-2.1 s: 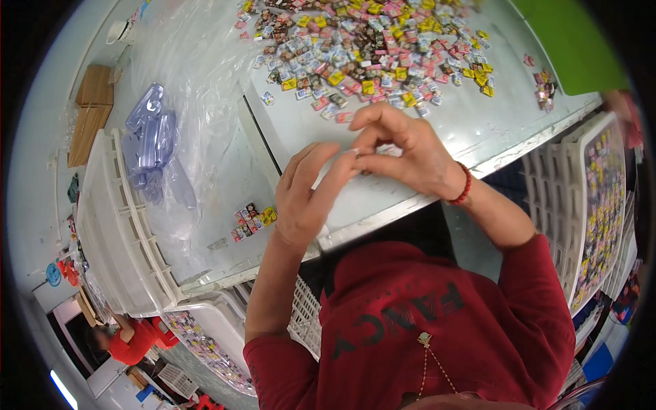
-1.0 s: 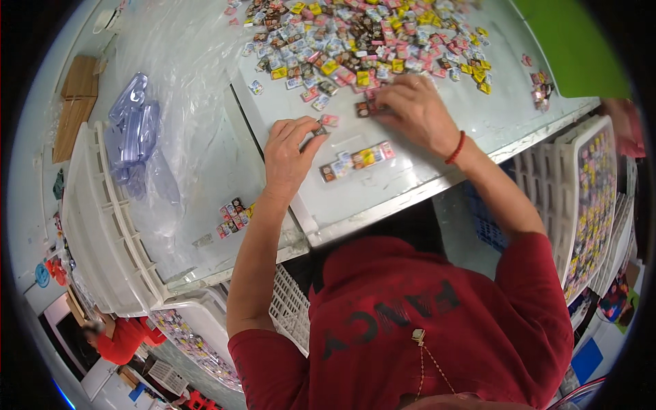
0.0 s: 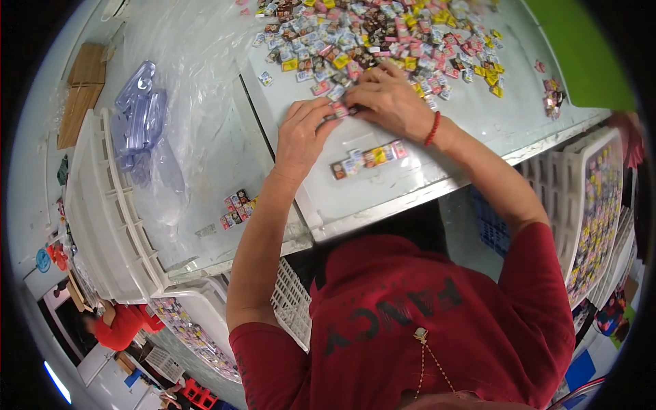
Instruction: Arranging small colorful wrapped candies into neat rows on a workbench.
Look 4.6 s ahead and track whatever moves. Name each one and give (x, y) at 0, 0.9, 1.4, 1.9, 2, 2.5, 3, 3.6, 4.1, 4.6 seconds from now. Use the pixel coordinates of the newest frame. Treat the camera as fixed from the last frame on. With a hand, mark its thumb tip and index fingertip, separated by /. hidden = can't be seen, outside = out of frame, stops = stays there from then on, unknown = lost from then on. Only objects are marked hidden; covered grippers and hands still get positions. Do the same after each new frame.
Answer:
brown wrapped candy: (353, 110) (373, 139) hidden hidden hidden (372, 142) (371, 141) (370, 140) stops
pink wrapped candy: (340, 111) (363, 153) (372, 161) (374, 168) (373, 166) (370, 165) (371, 162) (371, 167) (371, 171) (365, 175)
left hand: (334, 123)/(329, 111) (357, 146)/(357, 131) (357, 157)/(355, 144) (353, 159)/(358, 147) (354, 158)/(357, 146) (354, 159)/(357, 147) (355, 158)/(359, 146) (364, 183)/(360, 145) (371, 185)/(352, 141) (372, 185)/(352, 140)
right hand: (358, 114)/(353, 103) (379, 143)/(370, 130) (379, 151)/(373, 140) (377, 159)/(373, 147) (379, 161)/(374, 149) (371, 189)/(362, 174) (375, 178)/(370, 167) (376, 186)/(368, 152) (395, 166)/(395, 132) (398, 157)/(398, 133)

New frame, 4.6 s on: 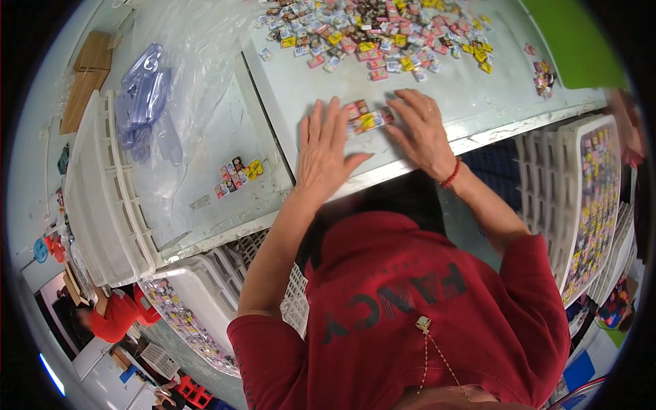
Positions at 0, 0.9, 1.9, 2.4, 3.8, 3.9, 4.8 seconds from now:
clear plastic tray with colorful candies: (362, 124) (362, 124) (237, 178) stops
empty clear plastic tray: (170, 142) (170, 142) (170, 142) (170, 142) (168, 129) (167, 130) (214, 124)
left hand: (366, 156)/(346, 111) (354, 160)/(341, 121) (216, 184)/(210, 174) (211, 188)/(205, 179) (175, 135)/(176, 137) (173, 137)/(174, 139) (218, 116)/(217, 107)
right hand: (391, 128)/(389, 103) (405, 107)/(401, 89) (273, 150)/(269, 142) (277, 150)/(272, 136) (288, 156)/(283, 148) (287, 156)/(282, 148) (318, 129)/(315, 121)

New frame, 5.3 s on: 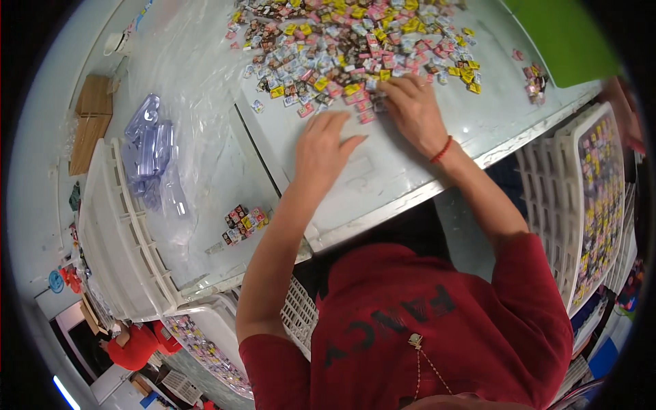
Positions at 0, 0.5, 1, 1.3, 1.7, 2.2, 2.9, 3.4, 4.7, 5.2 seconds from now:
pink wrapped candy: (366, 117) (366, 117) (360, 109) (360, 119) (359, 130) (358, 134) (350, 138) (346, 141) (346, 141) (345, 133)
pink wrapped candy: (363, 105) (363, 105) (363, 105) (364, 111) (365, 119) (367, 129) (360, 131) (356, 133) (356, 133) (355, 127)
light blue wrapped candy: hidden hidden hidden hidden (378, 119) (377, 122) (363, 127) (369, 124) stops
dark brown wrapped candy: hidden hidden hidden hidden hidden hidden hidden (353, 74) (378, 112) (379, 113)
left hand: (358, 143)/(347, 121) (343, 120)/(333, 97) (361, 120)/(357, 99) (363, 117)/(362, 104) (358, 137)/(358, 126) (359, 143)/(357, 118) (363, 139)/(362, 115) (343, 82)/(343, 70) (331, 137)/(325, 125) (345, 144)/(342, 120)
right hand: (391, 102)/(383, 87) (376, 113)/(366, 99) (391, 115)/(386, 98) (386, 117)/(379, 99) (383, 125)/(377, 111) (382, 130)/(378, 112) (381, 130)/(374, 111) (366, 74)/(361, 68) (388, 116)/(385, 105) unknown

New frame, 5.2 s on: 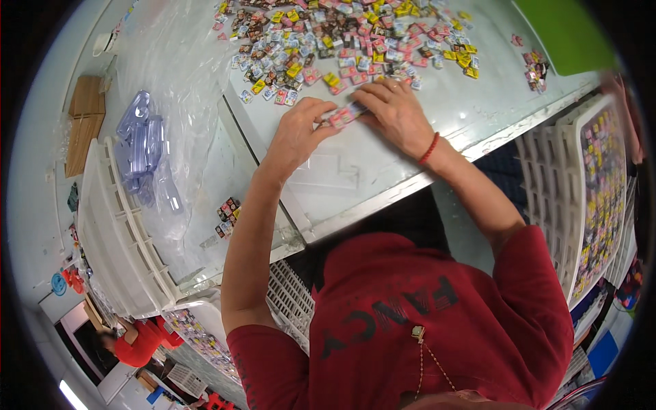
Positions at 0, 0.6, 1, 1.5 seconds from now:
yellow wrapped candy: (379, 80) (379, 80) (384, 90) (390, 101)
left hand: (336, 131)/(334, 107) (363, 117)/(361, 95) (349, 122)/(343, 97) (324, 137)/(320, 113)

